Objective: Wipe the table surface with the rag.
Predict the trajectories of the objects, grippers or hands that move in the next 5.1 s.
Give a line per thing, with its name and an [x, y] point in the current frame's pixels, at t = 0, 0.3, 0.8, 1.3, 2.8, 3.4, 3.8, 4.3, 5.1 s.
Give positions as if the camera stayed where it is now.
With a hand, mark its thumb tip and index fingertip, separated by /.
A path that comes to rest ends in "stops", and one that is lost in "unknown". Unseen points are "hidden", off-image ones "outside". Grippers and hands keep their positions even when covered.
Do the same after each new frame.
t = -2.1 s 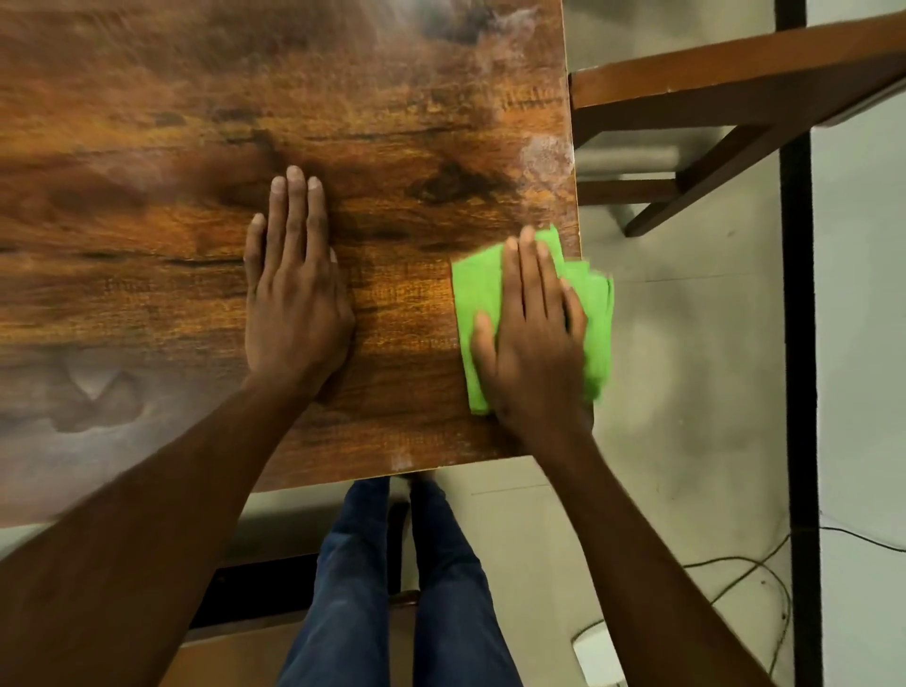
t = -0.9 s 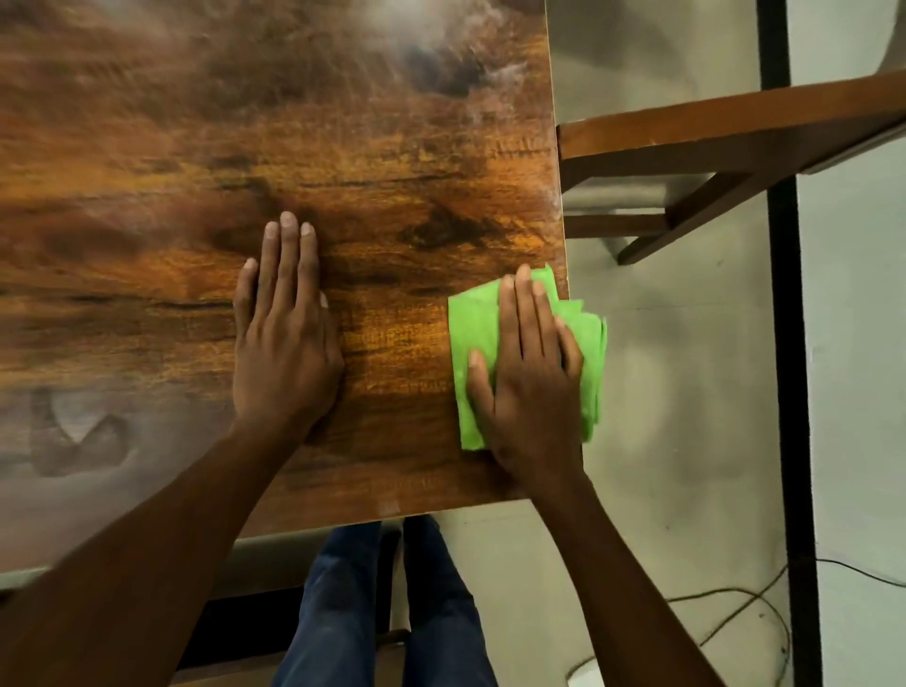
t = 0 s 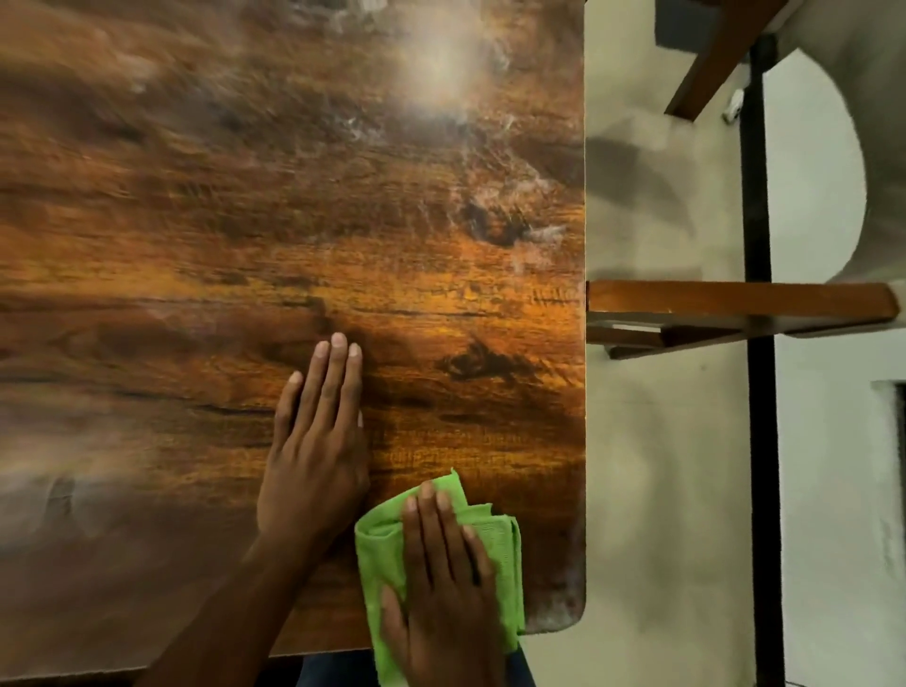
green folded rag: [439, 578] [513, 526] [528, 501] [514, 593] [534, 570] [533, 443] [389, 418] [465, 412] [526, 309]
left hand: [353, 415]/[345, 351] [354, 411]/[349, 347] [354, 411]/[326, 353] [337, 404]/[292, 351] [428, 610]/[379, 584] [450, 529]/[384, 569] [456, 527]/[388, 563] [454, 527]/[388, 555] [458, 527]/[390, 554]
right hand: [385, 590]/[417, 502] [465, 544]/[470, 463] [488, 530]/[475, 461] [502, 642]/[449, 599] [527, 637]/[471, 596] [515, 475]/[461, 449] [377, 463]/[311, 432] [454, 457]/[392, 430] [506, 346]/[456, 304]

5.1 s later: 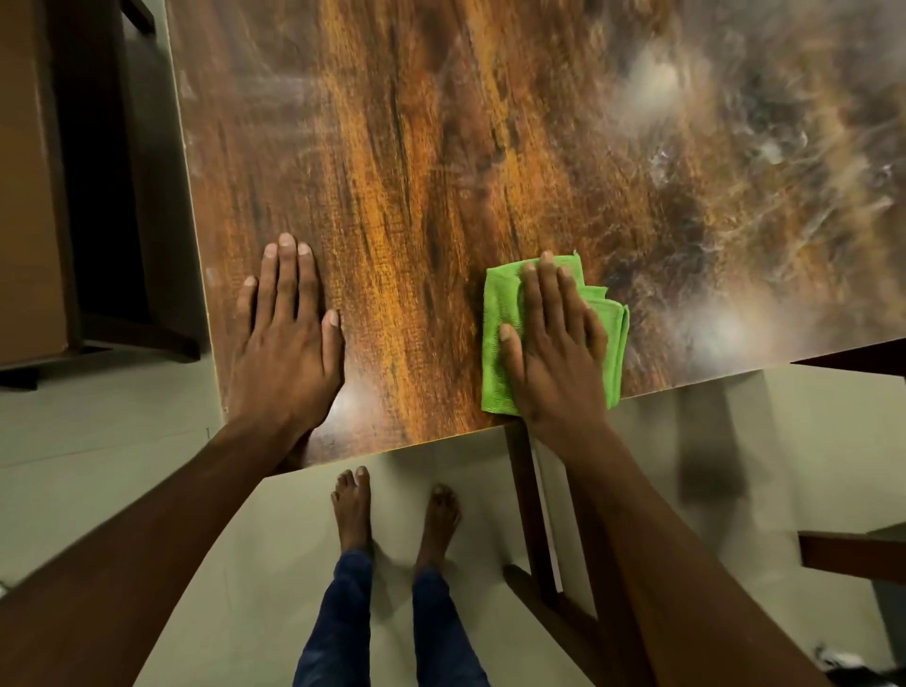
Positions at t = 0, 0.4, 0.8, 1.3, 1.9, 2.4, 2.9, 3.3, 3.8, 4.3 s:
green folded rag: [553, 336] [477, 190] [493, 304] [456, 69] [494, 274] [523, 235] [616, 333] [584, 180] [634, 268] [641, 223]
left hand: [327, 312]/[295, 248] [327, 314]/[295, 249] [327, 315]/[293, 252] [332, 321]/[297, 256] [329, 322]/[298, 257] [328, 314]/[299, 250] [512, 261]/[486, 200] [516, 263]/[490, 202] stops
right hand: [512, 324]/[538, 266] [433, 180]/[449, 123] [449, 299]/[468, 234] [411, 53]/[430, 8] [455, 276]/[470, 212] [489, 230]/[505, 171] [573, 327]/[591, 263] [548, 169]/[568, 113] [593, 261]/[614, 201] [605, 210]/[627, 155]

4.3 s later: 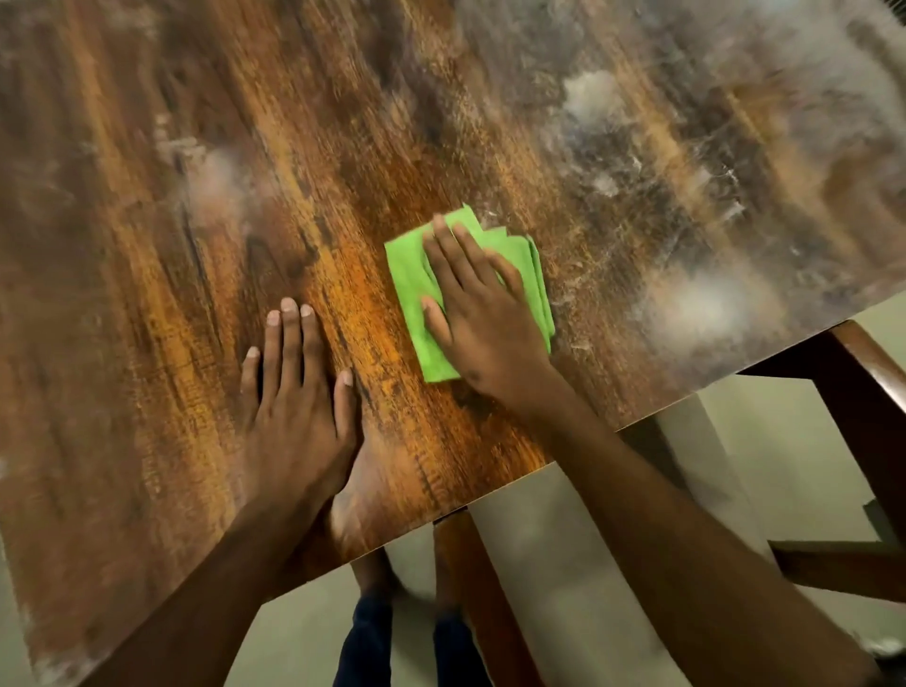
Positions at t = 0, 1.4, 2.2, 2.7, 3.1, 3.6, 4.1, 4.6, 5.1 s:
green folded rag: [470, 296] [548, 352] [603, 375] [513, 184] [621, 323] [544, 193] [606, 301] stops
left hand: [339, 373]/[298, 312] [446, 315]/[412, 258] [447, 314]/[414, 257] [449, 316]/[418, 258] [450, 315]/[419, 258] [450, 318]/[420, 260] [450, 318]/[419, 262] [595, 495]/[575, 394] unknown
right hand: [426, 294]/[437, 231] [501, 350]/[507, 284] [561, 378]/[567, 311] [475, 180]/[480, 130] [582, 320]/[592, 260] [506, 189]/[510, 140] [570, 302]/[571, 246] outside unknown

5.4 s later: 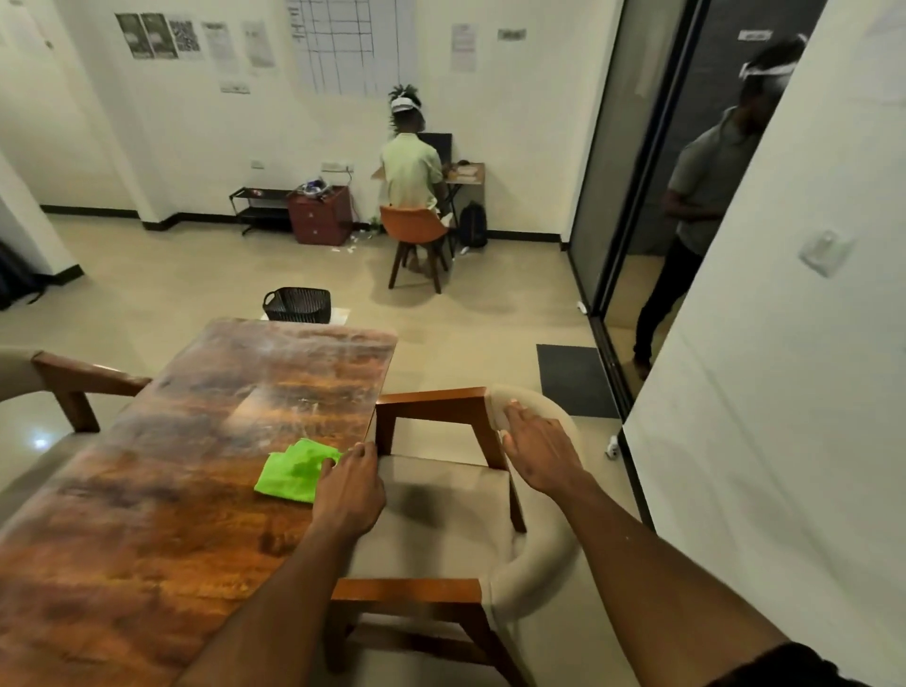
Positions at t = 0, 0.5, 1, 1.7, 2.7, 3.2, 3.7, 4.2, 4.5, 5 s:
left hand: [372, 473]/[372, 453] [497, 443]/[492, 411] [577, 471]/[566, 451] [550, 435]/[534, 430] [532, 327]/[510, 320] [505, 307]/[484, 304] [463, 281]/[442, 278] [445, 316]/[425, 321] [415, 325]/[394, 331] [371, 354]/[349, 363]
right hand: [507, 428]/[509, 400] [627, 440]/[630, 414] [679, 460]/[678, 442] [625, 395]/[619, 383] [555, 303]/[544, 297] [521, 288]/[512, 285] [470, 266]/[458, 264] [440, 291]/[423, 291] [412, 290]/[396, 291] [367, 323]/[349, 325]

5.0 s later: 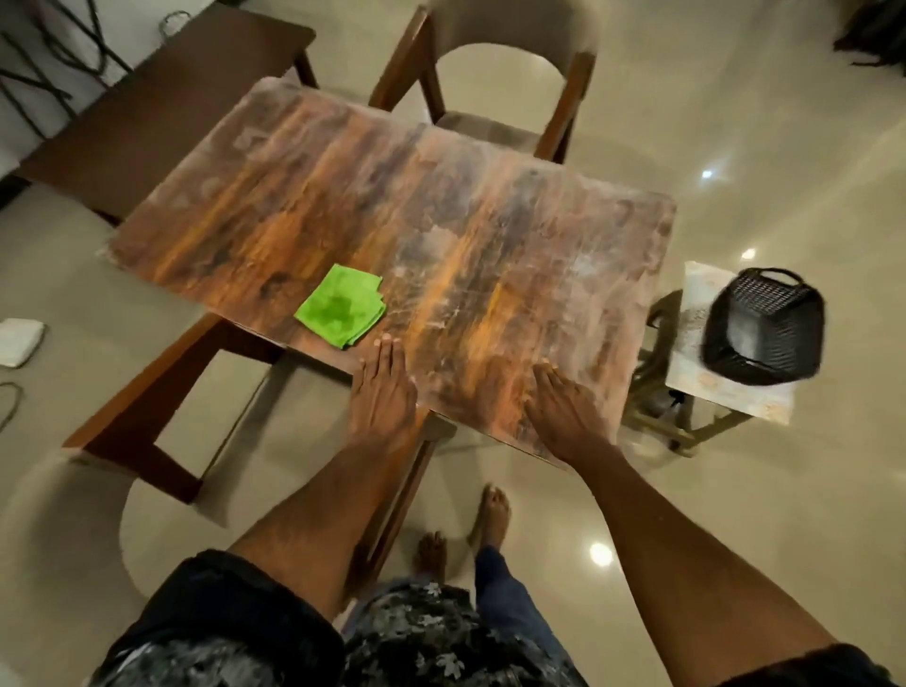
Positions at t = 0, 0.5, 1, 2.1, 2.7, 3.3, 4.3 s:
green folded rag: [341, 305] [341, 305] [363, 287] [414, 254] [411, 268] [439, 287] [439, 333]
left hand: [406, 376]/[393, 340] [335, 313]/[325, 290] [332, 290]/[333, 267] [353, 278]/[358, 253] [352, 277]/[359, 254] [379, 299]/[384, 274] [379, 301]/[383, 274]
right hand: [526, 392]/[540, 361] [373, 333]/[378, 305] [339, 291]/[359, 266] [394, 246]/[417, 228] [393, 260]/[417, 240] [419, 278]/[445, 259] [419, 325]/[445, 304]

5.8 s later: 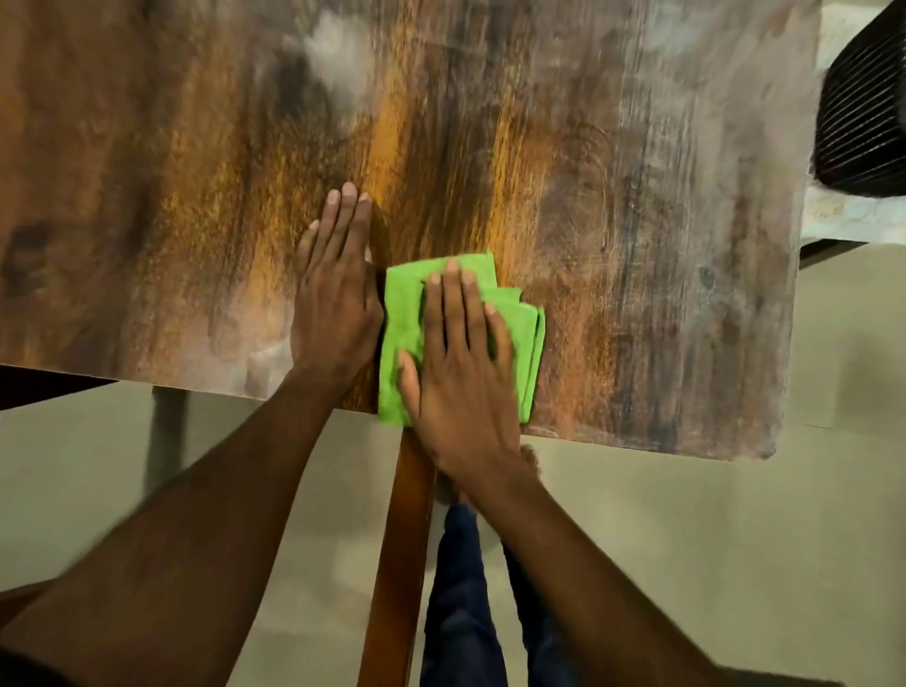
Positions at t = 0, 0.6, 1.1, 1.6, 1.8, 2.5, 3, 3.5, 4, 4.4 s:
green folded rag: [460, 341] [511, 209] [531, 250] [543, 297] [552, 354] [587, 318] [605, 173] [601, 367] [642, 216] [669, 377]
left hand: [360, 249]/[357, 192] [385, 248]/[359, 187] [413, 264]/[404, 197] [408, 260]/[403, 197] [456, 254]/[449, 194] [470, 253]/[461, 189] [470, 253]/[463, 190] [472, 252]/[467, 189] [475, 254]/[468, 190] [517, 266]/[500, 196]
right hand: [410, 344]/[449, 275] [464, 206]/[504, 142] [484, 248]/[528, 181] [499, 295]/[542, 232] [507, 358]/[547, 293] [541, 318]/[587, 253] [565, 161]/[606, 106] [550, 371]/[593, 304] [599, 207]/[638, 147] [620, 371]/[660, 308]

